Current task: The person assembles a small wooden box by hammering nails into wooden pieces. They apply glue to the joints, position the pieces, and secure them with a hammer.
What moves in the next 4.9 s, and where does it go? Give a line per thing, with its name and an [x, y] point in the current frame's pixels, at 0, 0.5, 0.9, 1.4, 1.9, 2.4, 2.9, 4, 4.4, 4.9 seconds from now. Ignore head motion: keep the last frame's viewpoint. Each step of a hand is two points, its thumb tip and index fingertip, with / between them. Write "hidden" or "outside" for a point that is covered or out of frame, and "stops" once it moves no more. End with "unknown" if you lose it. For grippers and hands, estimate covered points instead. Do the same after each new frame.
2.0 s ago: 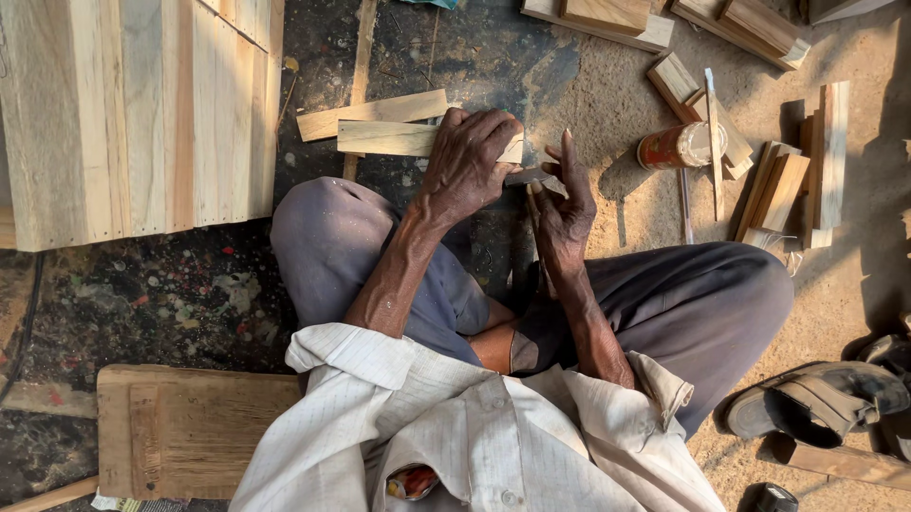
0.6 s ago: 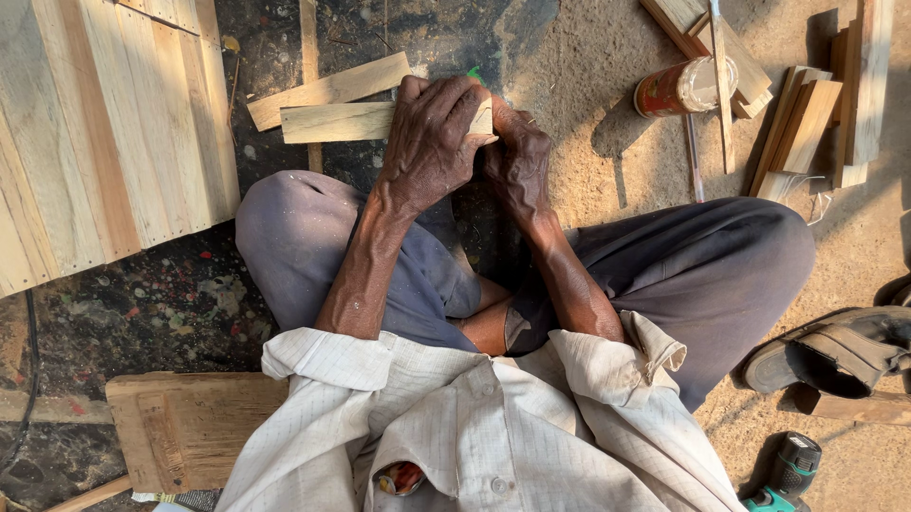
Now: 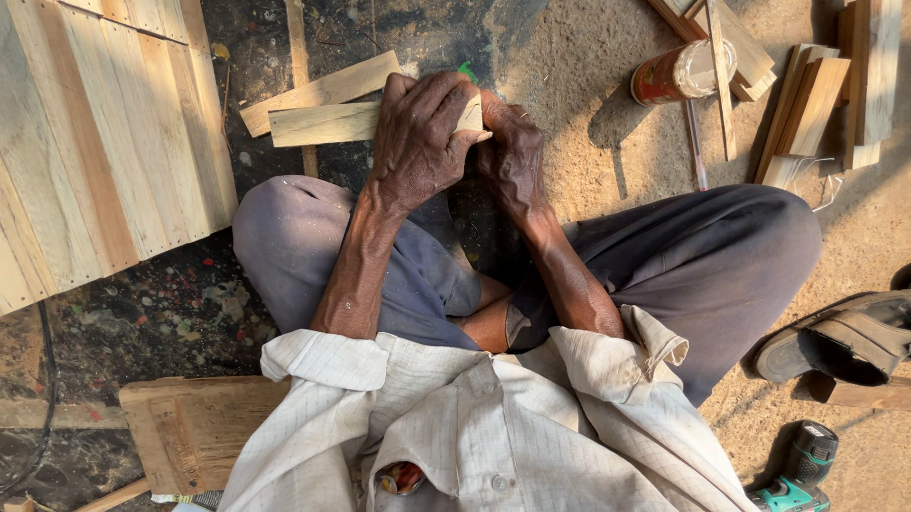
hammer with wooden handle: hidden hidden hidden hidden hidden [481, 190] [453, 212] [420, 205] [410, 235] [393, 228]
left hand: [484, 127]/[472, 92] [483, 133]/[472, 100] [485, 136]/[474, 99] [483, 139]/[466, 103] [474, 131]/[463, 92] [470, 129]/[467, 92] [472, 134]/[463, 94] [465, 128]/[465, 95] [479, 129]/[466, 100] [476, 130]/[467, 96]
right hand: [479, 124]/[470, 98] [486, 137]/[470, 97] [482, 136]/[469, 101] [471, 139]/[462, 107] [488, 162]/[469, 124] [495, 207]/[527, 141] [543, 203]/[553, 158] [526, 195]/[533, 161] [535, 188]/[544, 157] [536, 184]/[544, 150]

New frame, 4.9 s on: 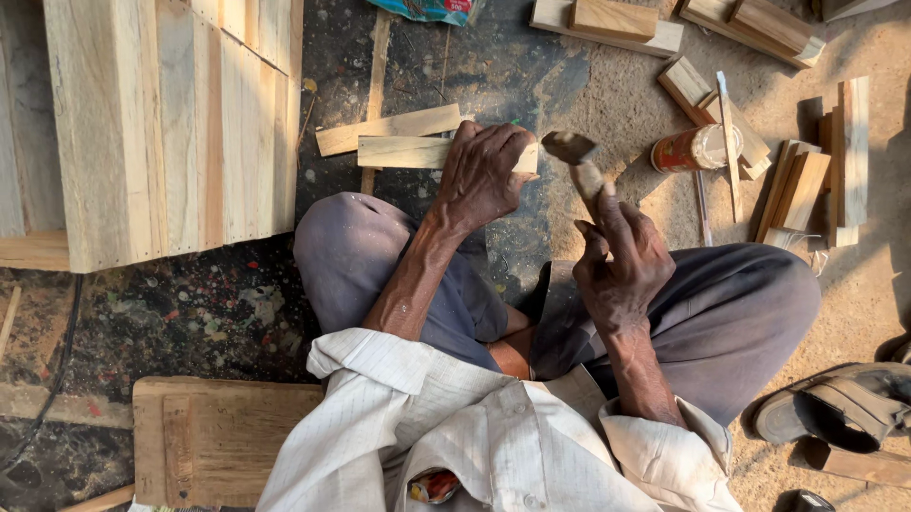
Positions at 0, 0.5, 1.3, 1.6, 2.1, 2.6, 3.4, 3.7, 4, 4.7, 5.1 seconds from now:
hammer with wooden handle: [587, 182] [574, 180] [597, 191] [601, 209] [594, 227] stops
U-shaped wooden frame piece: [444, 154] [445, 153] [446, 151] [462, 151] [466, 168] [485, 164] [480, 164] [480, 165] [478, 165] [482, 161] [483, 151]
left hand: [529, 169]/[529, 139] [524, 172]/[528, 107] [519, 168]/[529, 112] [451, 129]/[403, 78] [376, 126]/[397, 131] [418, 164]/[411, 128] [417, 155]/[412, 137] [408, 169]/[404, 142] [410, 170]/[404, 149] [403, 165]/[402, 131] [373, 135]/[380, 115]
right hand: [586, 216]/[603, 185] [587, 222]/[595, 184] [595, 217]/[614, 179] [597, 210]/[633, 163] [563, 130]/[531, 133] [544, 163]/[562, 110] [539, 164]/[543, 145] [535, 166]/[542, 147] [535, 166]/[542, 147] [535, 161]/[542, 143] [541, 153]/[548, 135]

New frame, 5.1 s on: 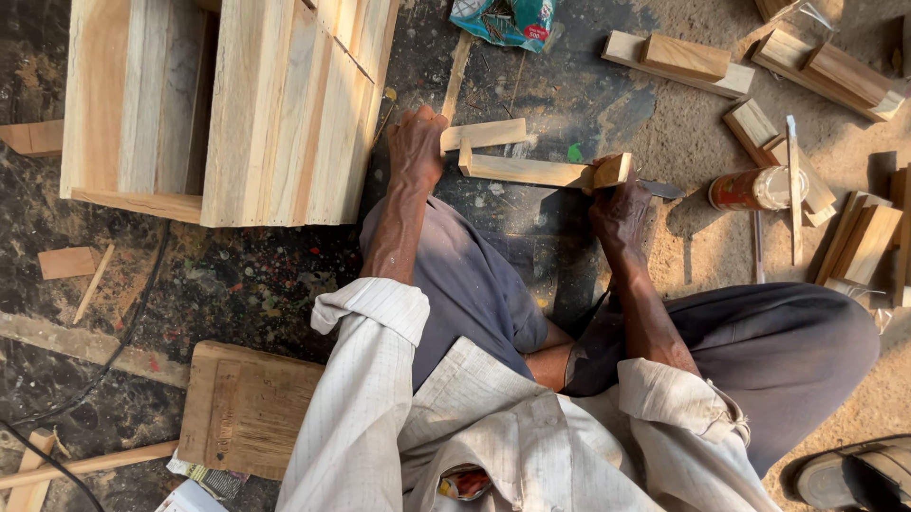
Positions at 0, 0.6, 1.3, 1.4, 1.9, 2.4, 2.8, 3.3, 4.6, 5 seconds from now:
U-shaped wooden frame piece: [538, 172] [535, 168] [554, 179] [556, 179] [537, 167] [544, 159] [540, 162] [568, 124] [574, 117] [574, 117]
flat wooden slat: [464, 137] [455, 98] [550, 160] [547, 159] [540, 144] [549, 130] [549, 138] [530, 179] [536, 173] [536, 173]
left hand: [433, 149]/[442, 130] [434, 134]/[439, 112] [504, 167]/[521, 136] [504, 164]/[522, 133] [466, 142]/[481, 112] [478, 133]/[490, 101] [475, 137]/[487, 102] [462, 165]/[487, 142] [469, 50]/[478, 38] [566, 165]/[586, 159]
right hand: [593, 181]/[602, 164] [584, 178]/[599, 157] [594, 185]/[633, 142] [591, 181]/[624, 139] [611, 158]/[627, 122] [625, 148]/[641, 111] [625, 161]/[641, 122] [650, 121]/[660, 95] [631, 251]/[676, 219] [629, 244]/[641, 226]

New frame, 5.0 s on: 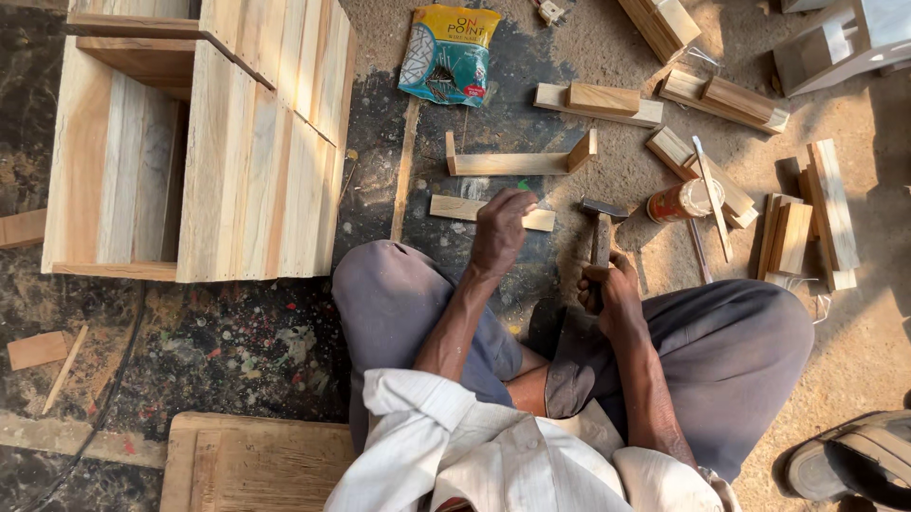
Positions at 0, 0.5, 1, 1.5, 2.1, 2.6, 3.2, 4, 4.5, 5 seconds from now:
left hand: [520, 204]/[537, 196] [537, 213]/[547, 201] [539, 211]/[542, 200] [425, 136]/[430, 129] [454, 93]/[444, 83] [450, 80]/[440, 65] [438, 114]/[445, 110] [438, 112]/[446, 94] [462, 86]/[456, 67] [461, 74]/[450, 41]
right hand: [591, 270]/[600, 252] [586, 279]/[605, 254] [586, 290]/[628, 251] [588, 284]/[616, 260] [591, 290]/[611, 263] [593, 283]/[614, 259] [589, 277]/[610, 254] [594, 278]/[615, 253] stops

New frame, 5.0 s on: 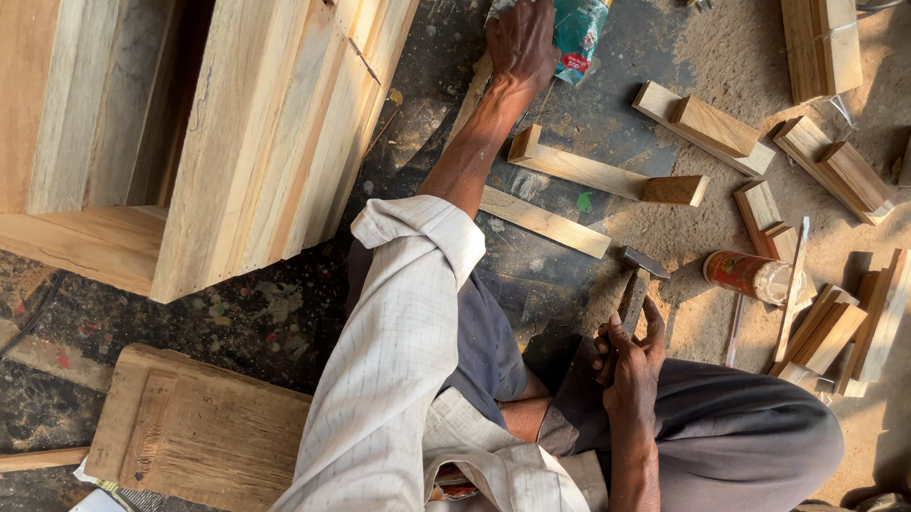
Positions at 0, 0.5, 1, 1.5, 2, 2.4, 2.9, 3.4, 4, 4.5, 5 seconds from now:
hammer with wooden handle: [633, 299] [631, 294] [633, 293] [636, 289] [631, 289] [625, 281] [619, 275] [618, 273] [648, 290] [657, 286] [656, 291]
left hand: [551, 25]/outside [540, 20]/[547, 23] [497, 67]/[511, 59] [502, 63]/[509, 71] [485, 60]/[489, 47] [468, 78]/[470, 68] [446, 106]/[446, 95] [528, 176]/[534, 176] [587, 226]/[596, 227] [584, 228]/[597, 227] [582, 230]/[602, 224]
right hand: [614, 318]/[644, 298] [611, 313]/[639, 293] [613, 310]/[639, 290] [617, 307]/[644, 286] [610, 305]/[640, 286] [607, 296]/[633, 273] [602, 285]/[626, 266] [603, 288]/[626, 273] [603, 315]/[638, 290] [604, 318]/[662, 307] [602, 323]/[677, 314]

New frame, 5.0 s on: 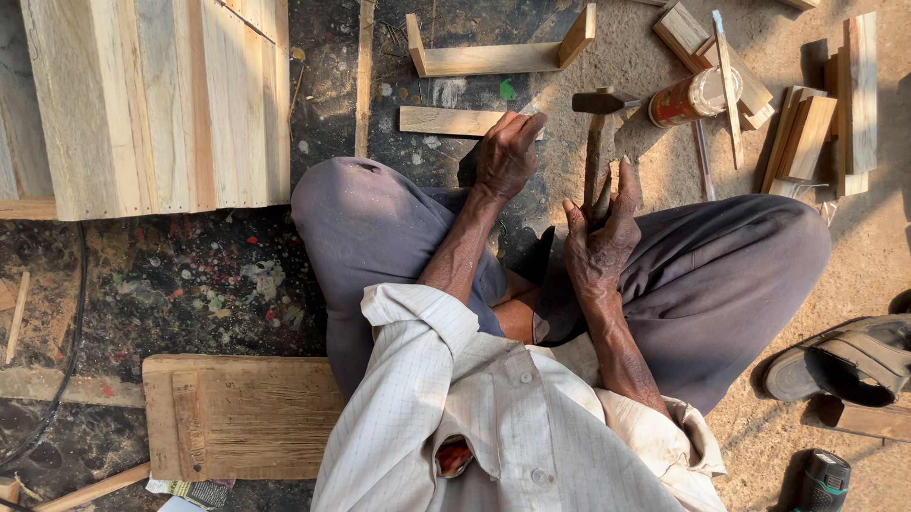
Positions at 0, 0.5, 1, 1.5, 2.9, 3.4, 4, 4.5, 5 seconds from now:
hammer with wooden handle: [604, 149] [587, 149] [573, 153] [569, 156] [566, 155] [553, 161] [551, 153] [553, 149] [537, 161]
left hand: [528, 128]/[543, 113] [531, 131]/[539, 95] [535, 122]/[540, 94] [536, 127]/[539, 91] [402, 90]/[425, 98] [420, 83]/[421, 66] [417, 72]/[415, 42] [414, 57]/[384, 24] [407, 94]/[400, 76]
right hand: [567, 203]/[629, 162] [570, 201]/[602, 168] [562, 207]/[588, 163] [561, 207]/[582, 167] [553, 198]/[582, 159] [542, 204]/[567, 166] [541, 185]/[565, 148] [542, 185]/[564, 146] [530, 202]/[548, 164]

